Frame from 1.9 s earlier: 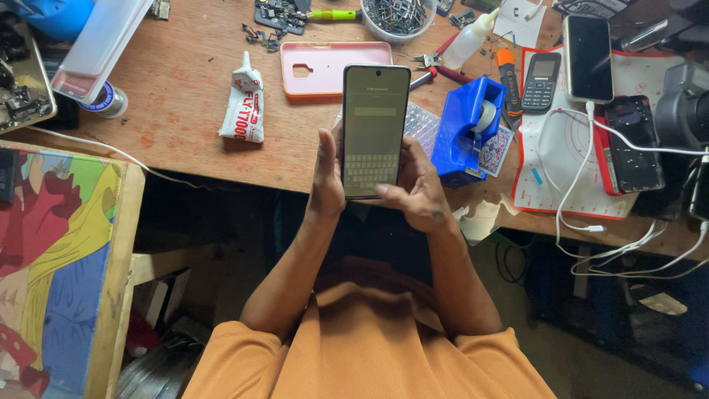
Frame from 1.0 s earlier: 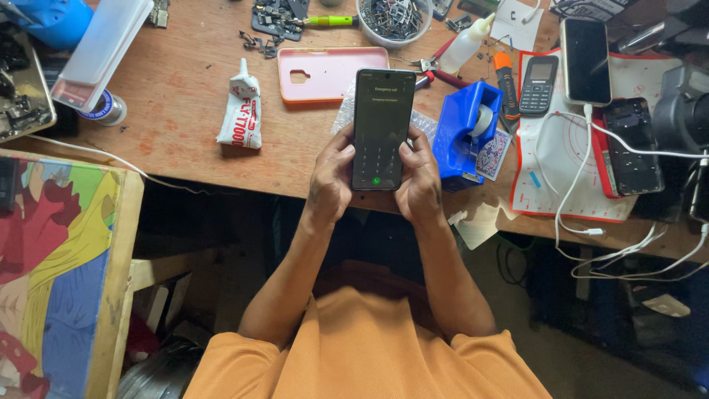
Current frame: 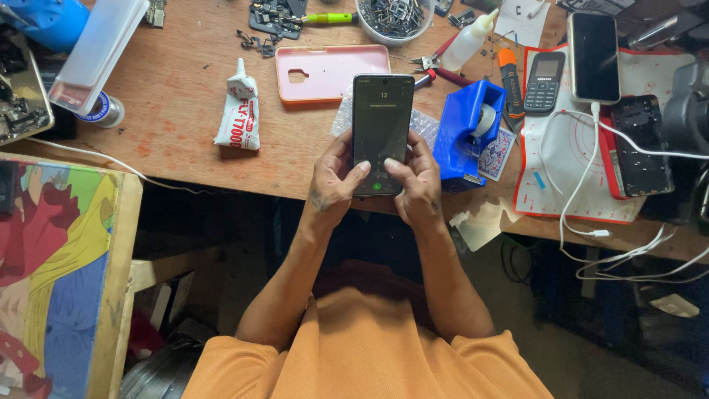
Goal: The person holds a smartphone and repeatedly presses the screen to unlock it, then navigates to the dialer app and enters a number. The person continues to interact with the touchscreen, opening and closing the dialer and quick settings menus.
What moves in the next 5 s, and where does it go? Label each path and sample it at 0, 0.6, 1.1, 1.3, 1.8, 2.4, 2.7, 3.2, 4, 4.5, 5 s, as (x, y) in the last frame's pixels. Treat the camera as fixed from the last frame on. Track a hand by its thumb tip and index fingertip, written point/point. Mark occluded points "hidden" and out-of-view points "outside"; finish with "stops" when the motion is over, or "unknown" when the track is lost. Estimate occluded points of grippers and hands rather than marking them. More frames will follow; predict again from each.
left hand: (365, 167)/(364, 127) (363, 176)/(363, 126) (360, 184)/(361, 126) (353, 166)/(360, 127) (348, 149)/(365, 132) (344, 147)/(361, 129) (346, 147)/(363, 130) (347, 149)/(366, 131) (348, 149)/(366, 132) (340, 147)/(354, 130) (340, 147)/(356, 129)
right hand: (389, 162)/(395, 127) (379, 174)/(393, 129) (379, 182)/(393, 128) (388, 181)/(393, 128) (392, 144)/(419, 97) (425, 147)/(397, 144) (422, 143)/(405, 116) (400, 142)/(395, 106) (394, 142)/(387, 103) (385, 190)/(419, 121) (388, 192)/(421, 124)

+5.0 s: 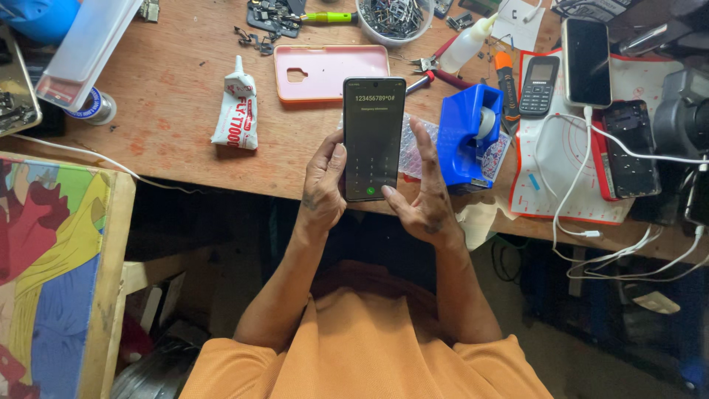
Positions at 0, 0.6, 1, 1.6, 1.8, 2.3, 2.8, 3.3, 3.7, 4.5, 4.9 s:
right hand: (387, 192)/(421, 126) (385, 129)/(390, 81) (400, 137)/(384, 141) (358, 190)/(408, 114) (373, 181)/(424, 106) (370, 138)/(381, 83) (397, 158)/(385, 166) (393, 151)/(393, 110) (386, 169)/(379, 154) (374, 155)/(398, 97) (391, 188)/(388, 166)

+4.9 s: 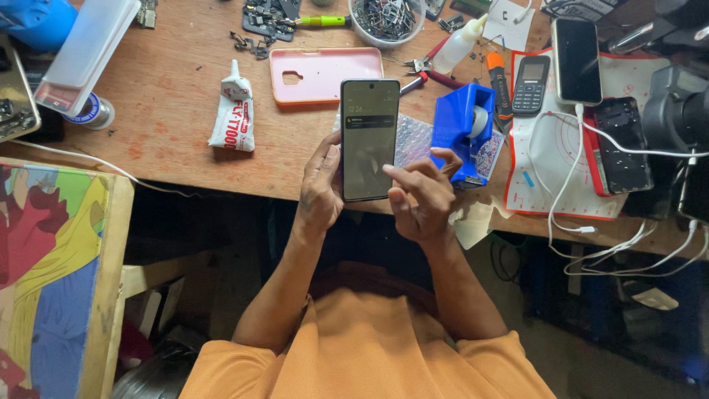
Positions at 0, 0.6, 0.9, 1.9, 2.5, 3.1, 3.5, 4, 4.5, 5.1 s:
right hand: (388, 189)/(386, 167) (359, 153)/(373, 111) (378, 169)/(386, 170) (388, 144)/(396, 105) (379, 198)/(387, 187) (349, 155)/(367, 103) (373, 153)/(379, 138) (360, 161)/(373, 157) (373, 188)/(376, 168) (376, 149)/(410, 89)

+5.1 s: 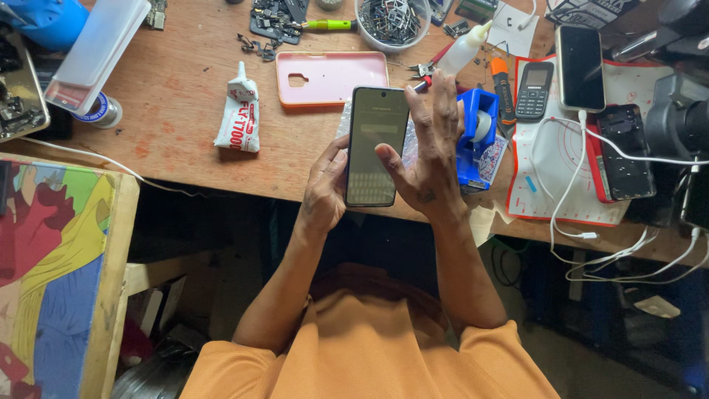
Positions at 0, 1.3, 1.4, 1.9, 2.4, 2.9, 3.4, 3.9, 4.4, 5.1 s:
right hand: (377, 149)/(411, 90) (414, 161)/(399, 143) (412, 163)/(398, 145) (397, 176)/(386, 161) (397, 187)/(386, 171) (390, 179)/(388, 146) (389, 165)/(397, 125) (389, 172)/(414, 114) (417, 169)/(432, 130) (384, 181)/(397, 145)

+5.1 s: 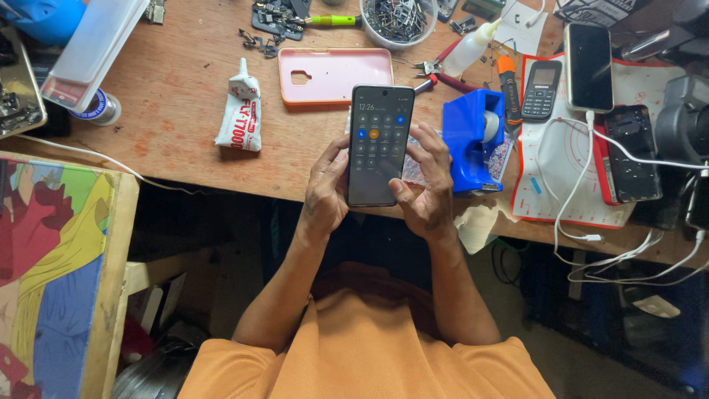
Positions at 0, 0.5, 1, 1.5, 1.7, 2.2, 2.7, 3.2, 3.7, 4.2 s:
right hand: (387, 180)/(400, 144) (378, 187)/(399, 137) (402, 168)/(401, 137) (391, 203)/(404, 137) (392, 204)/(404, 137) (392, 204)/(404, 136) (388, 202)/(405, 135) (380, 196)/(401, 137) (395, 178)/(402, 140) (386, 187)/(401, 140)

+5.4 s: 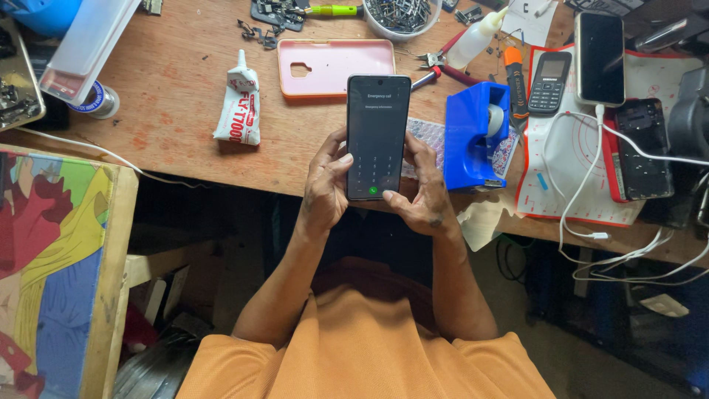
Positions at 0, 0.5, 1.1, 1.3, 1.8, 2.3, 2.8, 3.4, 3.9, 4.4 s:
left hand: (348, 157)/(358, 127) (344, 153)/(359, 129) (340, 153)/(358, 128) (340, 153)/(357, 129) (338, 147)/(357, 131) stops
right hand: (385, 196)/(406, 129) (393, 200)/(406, 129) (388, 195)/(405, 130) (389, 198)/(405, 131) (397, 176)/(409, 138) (396, 177)/(410, 137) (397, 178)/(412, 136) (393, 179)/(411, 135) (394, 176)/(412, 133) (383, 169)/(405, 129)

